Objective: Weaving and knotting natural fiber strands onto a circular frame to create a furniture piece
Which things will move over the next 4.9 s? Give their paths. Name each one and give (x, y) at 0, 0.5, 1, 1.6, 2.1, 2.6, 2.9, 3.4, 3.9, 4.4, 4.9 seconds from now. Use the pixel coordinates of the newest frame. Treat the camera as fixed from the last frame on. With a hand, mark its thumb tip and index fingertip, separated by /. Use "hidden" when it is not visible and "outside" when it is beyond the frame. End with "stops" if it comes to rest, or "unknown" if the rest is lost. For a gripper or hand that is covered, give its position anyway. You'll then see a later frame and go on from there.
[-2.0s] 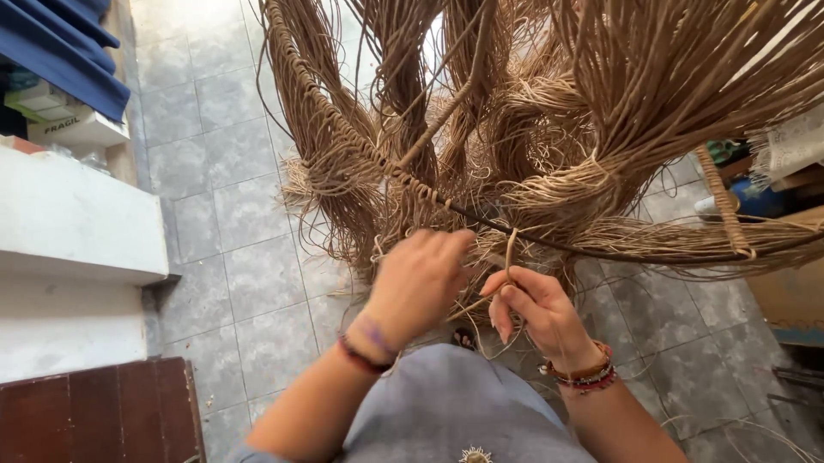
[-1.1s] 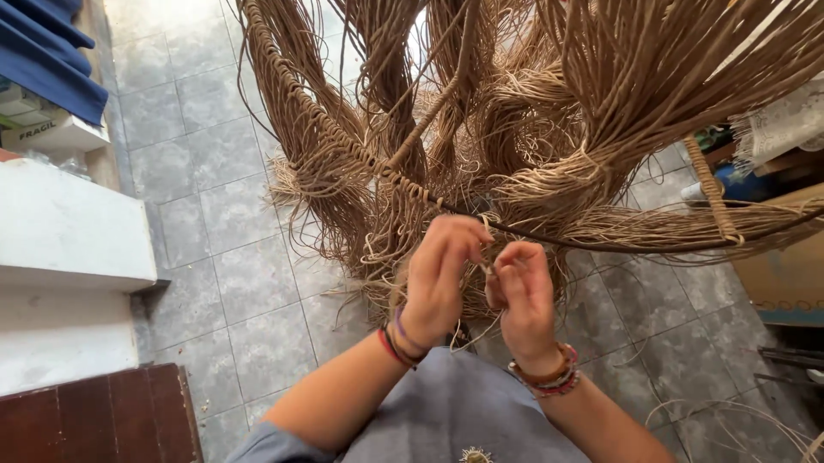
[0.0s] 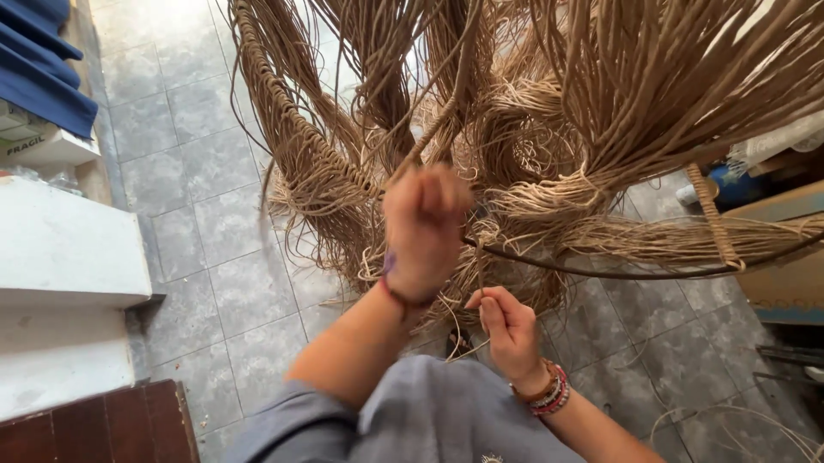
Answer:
tan fiber strand: (476, 247) (469, 263) (445, 260) (409, 245) hidden hidden hidden hidden hidden hidden hidden
left hand: (423, 175)/(424, 220) (413, 273)/(409, 312) (394, 314)/(401, 330) (412, 295)/(397, 305) (469, 379)/(485, 379) outside outside outside outside outside outside
right hand: (487, 300)/(470, 307) (478, 266)/(485, 237) (470, 234)/(509, 261) (425, 215)/(458, 241) (493, 394)/(508, 358) outside outside outside outside outside outside

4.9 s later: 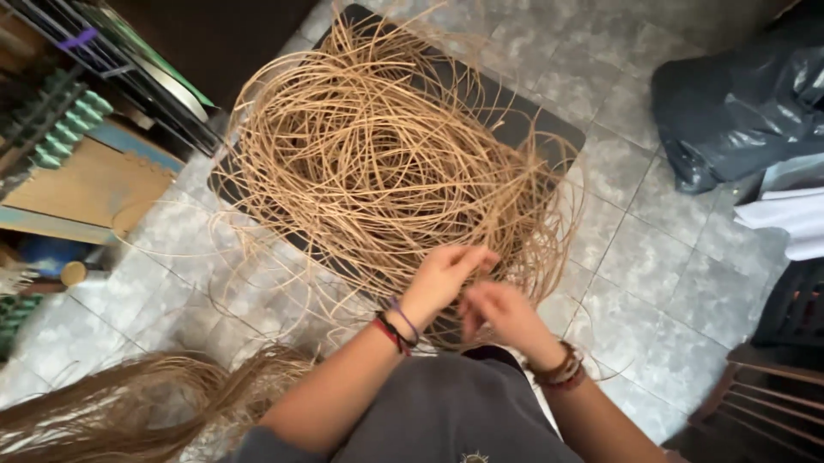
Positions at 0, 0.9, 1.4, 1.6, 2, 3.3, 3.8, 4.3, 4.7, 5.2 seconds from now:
tan fiber strand: (487, 273) (500, 260) (480, 248) (484, 248) (477, 261) (475, 251) (472, 259) (471, 269) (470, 265) (473, 277)
left hand: (484, 247)/(495, 256) (518, 245)/(512, 262) (491, 245)/(483, 247) (501, 240)/(486, 243) (462, 311)/(457, 314) (467, 265)/(468, 278) (462, 280)/(465, 290) (450, 303)/(459, 307) (459, 301)/(461, 305) (461, 322)/(467, 331)
right hand: (462, 295)/(462, 314) (504, 229)/(500, 238) (496, 226)/(487, 228) (494, 223)/(485, 226) (513, 175)/(508, 182) (495, 196)/(488, 202) (493, 196)/(486, 206) (494, 186)/(486, 197) (490, 187)/(482, 193) (488, 190)/(475, 201)

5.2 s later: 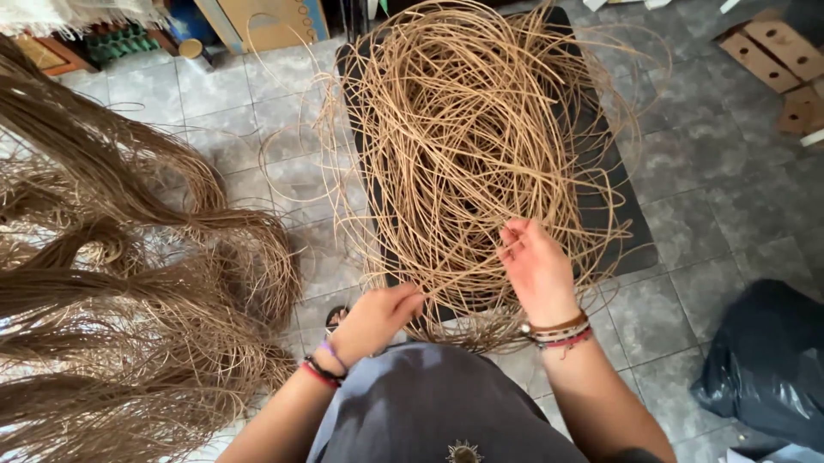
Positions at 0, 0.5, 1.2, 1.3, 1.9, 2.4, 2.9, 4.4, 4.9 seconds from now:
tan fiber strand: (461, 274) (456, 265) (433, 244) (434, 246) (442, 267) (447, 292) (391, 293) outside outside
left hand: (421, 298)/(419, 311) (412, 294)/(410, 303) (429, 256)/(450, 258) (429, 259)/(450, 268) (436, 275)/(444, 286) (439, 313)/(437, 314) (394, 276)/(396, 306) outside outside
right hand: (533, 219)/(516, 219) (537, 213)/(525, 214) (498, 231)/(473, 222) (505, 231)/(481, 227) (478, 243)/(450, 252) (481, 238)/(446, 241) (394, 296)/(405, 336) outside outside

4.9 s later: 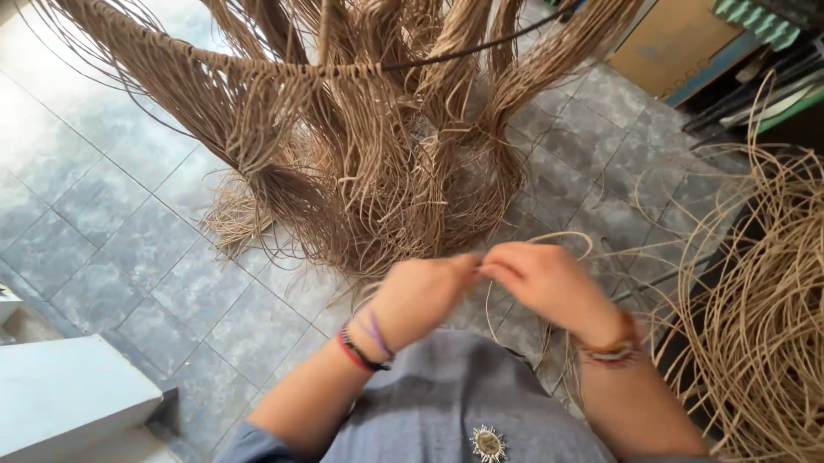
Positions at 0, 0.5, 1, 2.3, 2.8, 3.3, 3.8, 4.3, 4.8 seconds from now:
tan fiber strand: (480, 265) (463, 252) (487, 207) (457, 70) (476, 83) (478, 80) (472, 103) (473, 120) (472, 112)
left hand: (472, 278)/(473, 269) (435, 265)/(437, 256) (480, 220)/(477, 211) (460, 93)/(440, 57) (521, 129)/(510, 130) (468, 62)/(455, 45) (461, 153)/(459, 177) (477, 187)/(468, 192) (501, 125)/(499, 139)
right hand: (486, 269)/(484, 269) (487, 251)/(495, 260) (505, 203)/(504, 207) (466, 60)/(460, 64) (509, 122)/(478, 115) (499, 99)/(491, 95) (489, 108)/(483, 112) (497, 102)/(483, 97) (489, 114)/(475, 109)

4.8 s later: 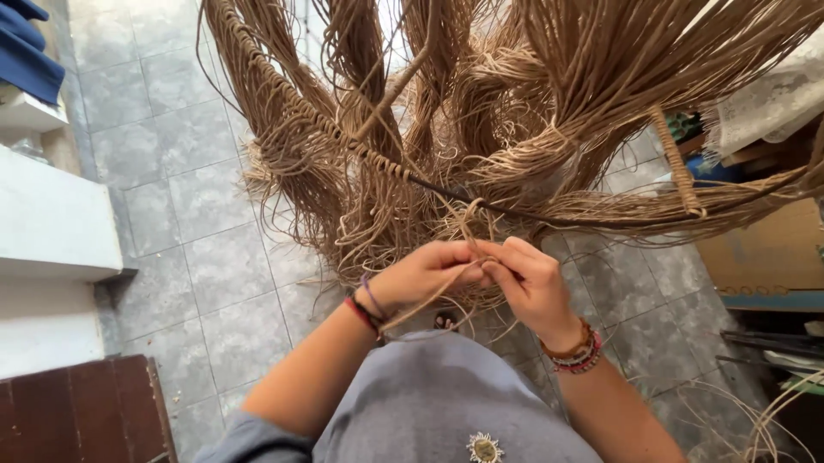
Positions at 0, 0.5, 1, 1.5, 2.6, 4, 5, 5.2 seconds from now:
tan fiber strand: (471, 247) (461, 245) (453, 237) (452, 233) (445, 221) (422, 214) hidden hidden
left hand: (488, 279)/(481, 288) (422, 301)/(407, 302) (454, 278)/(453, 296) (395, 300)/(380, 303) (341, 88)/(371, 143) (411, 281)/(413, 297) (469, 366)/(486, 378) outside
right hand: (485, 261)/(476, 246) (477, 260)/(466, 243) (467, 258)/(460, 238) (469, 254)/(458, 237) (462, 275)/(451, 266) (436, 194)/(442, 200) (484, 379)/(510, 344) outside

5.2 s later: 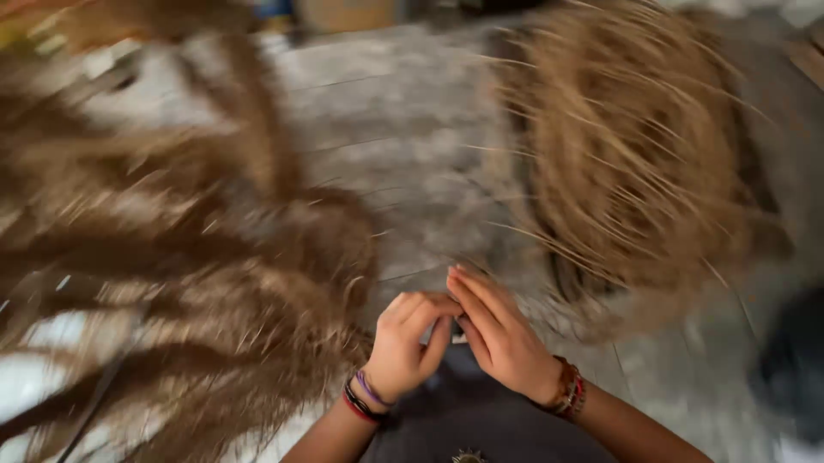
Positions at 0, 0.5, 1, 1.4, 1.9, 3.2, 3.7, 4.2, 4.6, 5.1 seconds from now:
tan fiber strand: hidden hidden hidden (746, 246) (764, 295) (652, 309) (620, 313) (553, 298) (520, 317) (394, 272)
left hand: (447, 316)/(459, 313) (672, 281)/(687, 258) (690, 255)/(694, 255) (741, 245)/(744, 291) (768, 250)/(751, 287) (662, 275)/(671, 293) (633, 297)/(639, 285) (552, 301)/(560, 290) (510, 350)/(509, 352) (393, 274)/(414, 258)
right hand: (461, 320)/(449, 281) (655, 277)/(681, 242) (677, 234)/(701, 229) (750, 257)/(745, 247) (788, 350)/(752, 325) (674, 320)/(639, 321) (610, 334)/(600, 358) (557, 303)/(544, 328) (522, 265)/(486, 267) (437, 338)/(454, 361)

